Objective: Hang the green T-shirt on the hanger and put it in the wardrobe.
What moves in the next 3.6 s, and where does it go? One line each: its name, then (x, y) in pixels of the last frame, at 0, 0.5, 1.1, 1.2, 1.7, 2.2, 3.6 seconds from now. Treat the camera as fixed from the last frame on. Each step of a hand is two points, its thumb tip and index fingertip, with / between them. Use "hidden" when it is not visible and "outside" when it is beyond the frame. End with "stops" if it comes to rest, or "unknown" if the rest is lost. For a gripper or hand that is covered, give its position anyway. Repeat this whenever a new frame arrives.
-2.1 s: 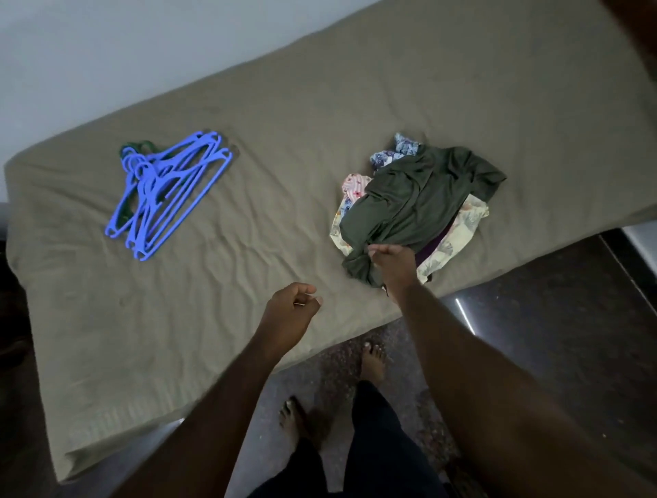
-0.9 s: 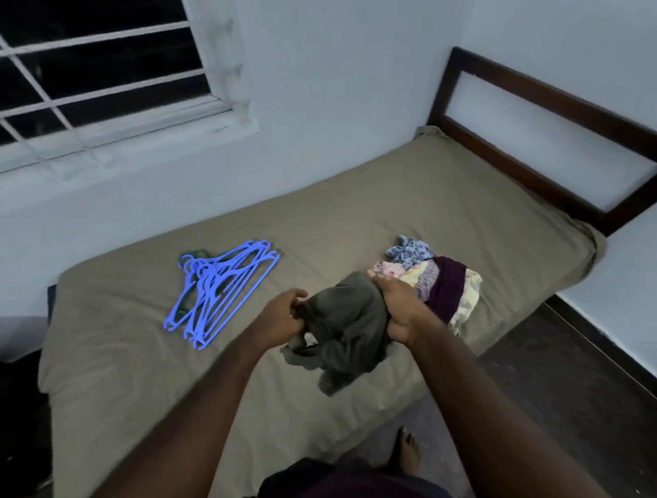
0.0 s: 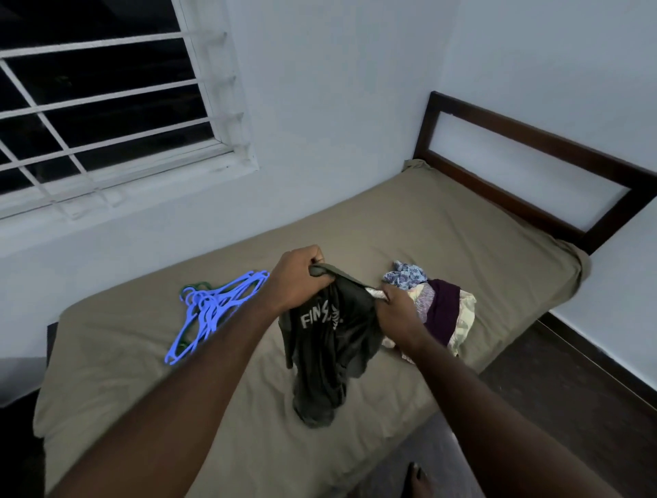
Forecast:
green T-shirt: (328, 339) (336, 299) (375, 169) (378, 163) (409, 143) (378, 184) outside
left hand: (327, 278)/(318, 274) (273, 223)/(260, 219) (293, 42)/(283, 35) (296, 34)/(285, 26) outside outside outside
right hand: (381, 305)/(370, 305) (408, 197)/(404, 201) outside outside outside outside (474, 475)/(457, 466)

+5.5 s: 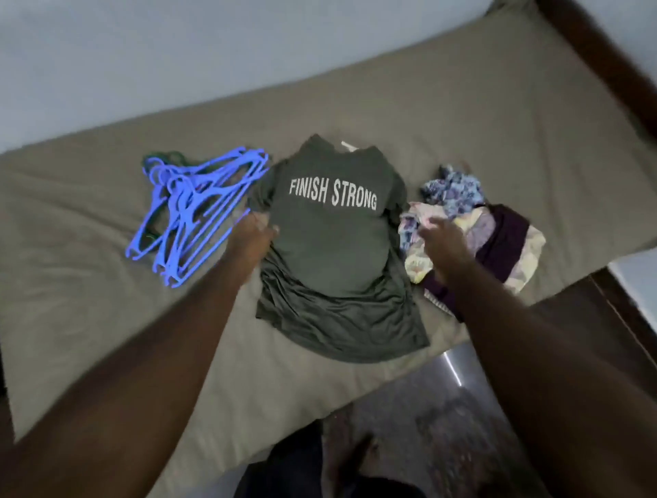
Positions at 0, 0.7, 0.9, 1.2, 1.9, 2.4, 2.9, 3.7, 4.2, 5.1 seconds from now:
green T-shirt: (334, 246) (337, 223) (347, 211) (331, 248) (333, 248) (332, 252) (332, 252) (332, 252) (334, 259) (334, 260)
blue plastic hanger: (203, 211) (203, 211) (203, 211) (203, 211) (203, 211) (209, 212) (173, 224) (380, 302) (382, 374) (349, 423)
left hand: (275, 225)/(268, 231) (257, 228)/(265, 233) (222, 232)/(222, 240) (215, 318)/(212, 319) (250, 309)/(246, 301) (204, 268)/(204, 257) (201, 275)/(199, 273) (357, 370)/(356, 367) (330, 353)/(329, 355) (329, 319)/(327, 319)
right hand: (422, 226)/(422, 218) (434, 244)/(430, 242) (456, 238)/(454, 244) (416, 315)/(419, 320) (295, 324)/(320, 287) (296, 325)/(319, 285) (295, 324)/(320, 284) (395, 329)/(392, 330) (410, 356)/(405, 373) (375, 394)/(369, 413)

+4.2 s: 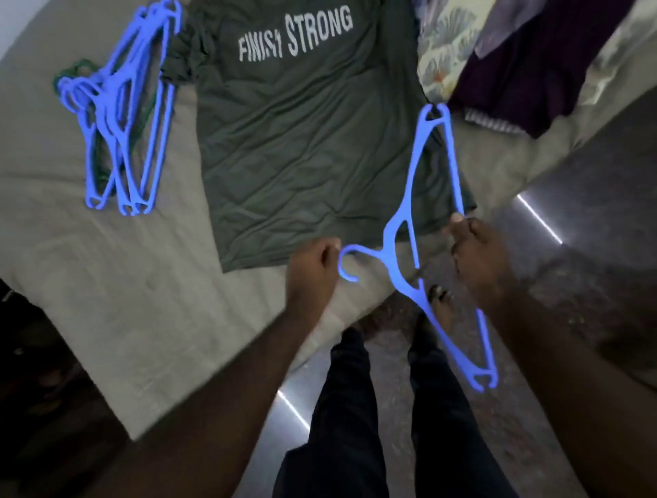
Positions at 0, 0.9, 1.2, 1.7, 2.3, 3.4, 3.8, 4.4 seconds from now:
green T-shirt: (313, 118) (324, 126) (328, 127) (334, 129) (333, 131) (331, 128) (325, 130) outside
blue plastic hanger: (416, 252) (386, 321) (393, 278) (345, 242) (330, 237) hidden hidden hidden
left hand: (331, 243)/(336, 247) (324, 201)/(324, 204) (337, 234)/(324, 206) (245, 240)/(248, 232) (239, 237)/(231, 245) (207, 265)/(205, 251) (226, 274)/(227, 265) outside
right hand: (455, 215)/(450, 241) (415, 280)/(413, 303) (445, 252)/(431, 268) (395, 245)/(385, 247) (368, 223)/(363, 220) (506, 205)/(495, 191) (464, 229)/(466, 220) unknown

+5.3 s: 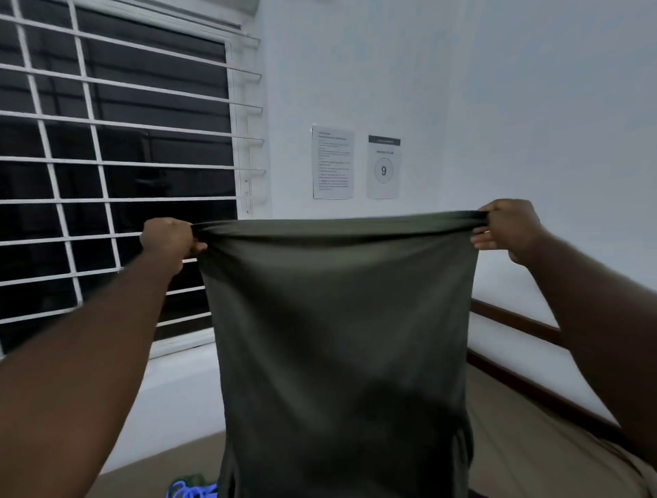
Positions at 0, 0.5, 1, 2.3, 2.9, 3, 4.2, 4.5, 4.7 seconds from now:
green T-shirt: (344, 354) (337, 394) (318, 353) outside outside outside outside outside outside
blue plastic hanger: hidden hidden (312, 428) (315, 492) (309, 476) stops
left hand: (186, 228)/(190, 226) (222, 289)/(225, 276) (203, 289)/(206, 295) outside outside outside outside outside outside
right hand: (493, 220)/(476, 216) (441, 272)/(433, 275) (426, 293)/(426, 289) outside outside outside (332, 492)/(333, 486) stops

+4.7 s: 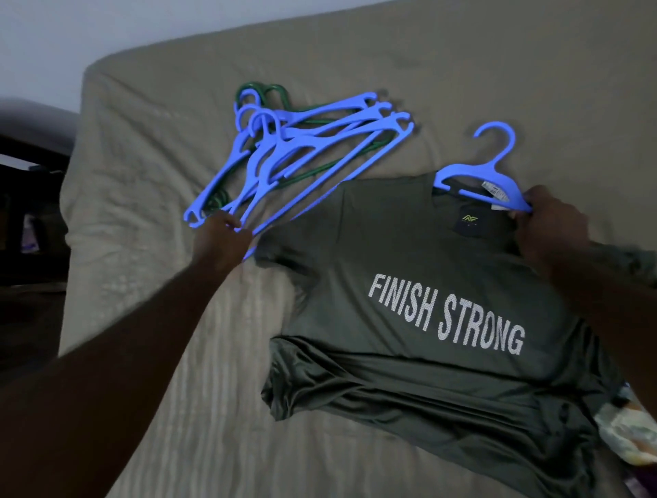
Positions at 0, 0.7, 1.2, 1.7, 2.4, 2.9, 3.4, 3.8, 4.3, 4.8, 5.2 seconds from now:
green T-shirt: (441, 329) (438, 331) (425, 325) (478, 300) hidden hidden hidden hidden hidden hidden hidden
blue plastic hanger: (483, 183) (491, 179) (499, 189) (571, 81) hidden hidden hidden hidden hidden hidden hidden
left hand: (246, 234)/(243, 228) (289, 196)/(288, 175) (387, 194)/(384, 180) (366, 125)/(363, 115) unknown
right hand: (520, 214)/(527, 201) (524, 207)/(534, 191) (623, 274)/(628, 267) outside unknown

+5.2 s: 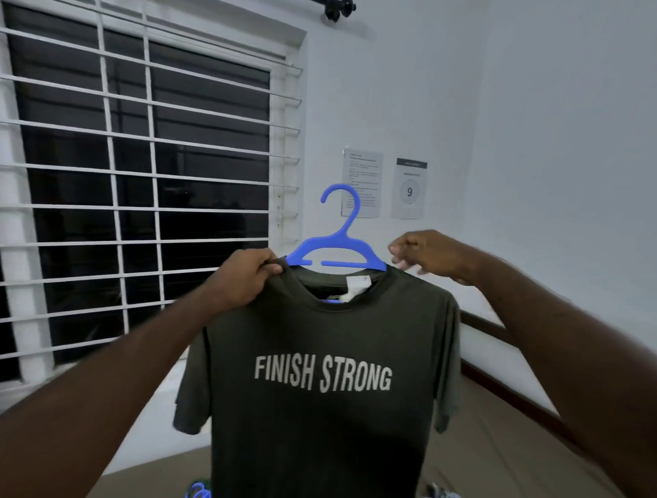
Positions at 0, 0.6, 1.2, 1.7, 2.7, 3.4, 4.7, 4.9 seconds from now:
green T-shirt: (323, 395) (324, 380) (315, 371) (324, 340) (333, 323) (324, 331) outside outside
blue plastic hanger: (337, 254) (321, 238) (314, 228) (331, 214) (344, 195) (342, 191) outside outside
left hand: (278, 264)/(278, 272) (263, 255)/(264, 262) (256, 246)/(258, 254) (276, 227)/(274, 234) (285, 223)/(280, 223) (281, 209)/(284, 206) outside outside
right hand: (392, 249)/(388, 256) (418, 250)/(413, 263) (414, 246)/(411, 255) (382, 229)/(384, 236) (390, 213)/(400, 216) (390, 212)/(398, 210) outside outside

